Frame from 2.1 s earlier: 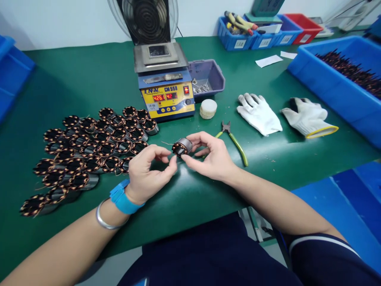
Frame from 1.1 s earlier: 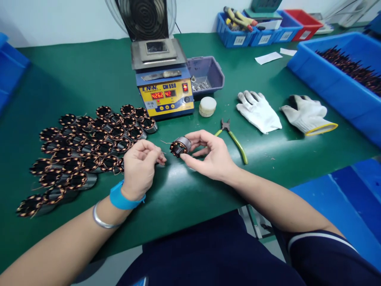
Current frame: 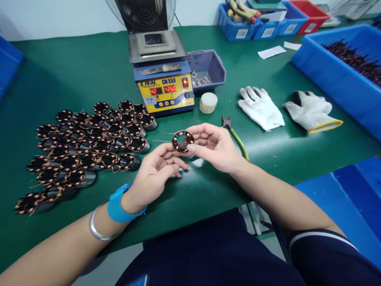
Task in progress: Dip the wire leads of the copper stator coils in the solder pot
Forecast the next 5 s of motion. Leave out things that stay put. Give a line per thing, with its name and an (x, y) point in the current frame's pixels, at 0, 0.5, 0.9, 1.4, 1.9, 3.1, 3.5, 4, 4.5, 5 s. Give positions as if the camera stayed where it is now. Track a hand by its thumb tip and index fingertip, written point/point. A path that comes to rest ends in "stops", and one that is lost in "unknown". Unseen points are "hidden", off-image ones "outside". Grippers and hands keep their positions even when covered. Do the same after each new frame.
copper-wound stator coil: (183, 141) (181, 143) (183, 144) (184, 143) (186, 140) outside (142, 4) outside (142, 20) (160, 130)
left hand: (183, 161)/(184, 149) (184, 157)/(173, 168) (170, 148)/(170, 146) (180, 155)/(178, 162) (155, 157)/(158, 169) (187, 177)/(184, 173) (187, 175)/(183, 172) (186, 174)/(183, 172) (180, 161)/(180, 145) (158, 140)/(162, 128)
right hand: (183, 151)/(186, 134) (184, 153)/(184, 135) (185, 153)/(186, 136) (186, 149)/(188, 132) (187, 149)/(187, 134) (150, 12)/outside (151, 21)/(141, 3) outside (142, 20)/(146, 5) (152, 137)/(156, 135)

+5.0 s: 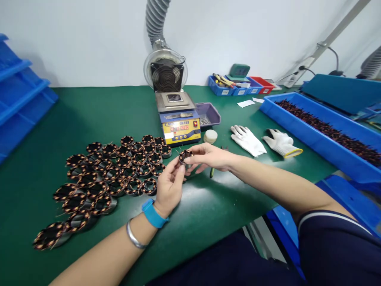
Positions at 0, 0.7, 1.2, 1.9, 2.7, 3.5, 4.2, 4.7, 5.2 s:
copper-wound stator coil: (185, 157) (187, 158) (185, 85) (182, 89) (192, 89) (253, 143) (315, 171) outside hidden
left hand: (186, 165)/(183, 156) (191, 171)/(188, 172) (195, 177)/(193, 173) (198, 181)/(196, 176) (199, 180)/(196, 176) (202, 184)/(196, 177) unknown
right hand: (182, 162)/(182, 161) (184, 160)/(186, 155) (182, 89)/(187, 87) (179, 91)/(184, 88) (187, 84)/(199, 91) (253, 134)/(249, 142) (312, 168)/(312, 166) outside (341, 225)/(348, 224)

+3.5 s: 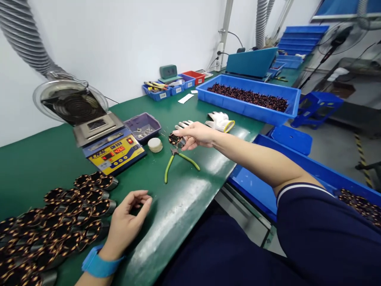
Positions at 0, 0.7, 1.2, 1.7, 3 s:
copper-wound stator coil: (177, 141) (238, 138) (334, 204) hidden hidden
copper-wound stator coil: (108, 183) hidden hidden (119, 187) (130, 198)
right hand: (169, 134)/(177, 139) (235, 137)/(235, 135) (337, 213)/(333, 208) (277, 166)/(280, 163) (139, 190)/(131, 187)

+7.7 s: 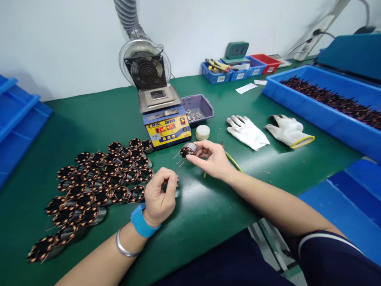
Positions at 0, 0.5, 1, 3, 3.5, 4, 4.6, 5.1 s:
copper-wound stator coil: (188, 150) (155, 68) (156, 80) (161, 84) (161, 84) (160, 85) (269, 146) outside
left hand: (175, 175)/(178, 183) (191, 185)/(190, 186) (193, 187)/(190, 188) (184, 174)/(181, 160) (185, 175)/(182, 161) (186, 175)/(183, 161) (195, 193)/(189, 171) unknown
right hand: (186, 158)/(188, 148) (160, 77)/(160, 71) (160, 87)/(155, 76) (159, 84)/(163, 75) unknown

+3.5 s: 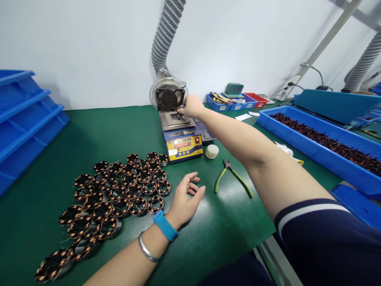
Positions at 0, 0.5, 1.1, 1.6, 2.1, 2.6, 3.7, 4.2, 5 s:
copper-wound stator coil: (182, 109) (182, 110) (275, 164) outside hidden hidden hidden hidden hidden
copper-wound stator coil: (164, 188) (164, 188) hidden hidden hidden (184, 187) (193, 182) (192, 183) (194, 177)
left hand: (204, 187)/(198, 174) (205, 187)/(199, 175) (212, 205)/(206, 184) unknown

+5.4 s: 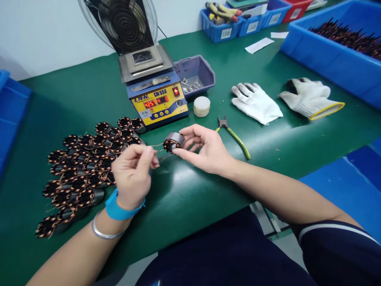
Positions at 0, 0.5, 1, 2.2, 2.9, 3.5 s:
copper-wound stator coil: (174, 142) (179, 136) (137, 21) (136, 4) (143, 34) (140, 30)
left hand: (152, 147)/(152, 154) (154, 163)/(160, 172) (182, 165)/(180, 168) stops
right hand: (172, 151)/(179, 138) (177, 147)/(183, 132) (142, 39)/(136, 19) (135, 8)/(141, 3) (141, 45)/(144, 32) (139, 41)/(144, 24)

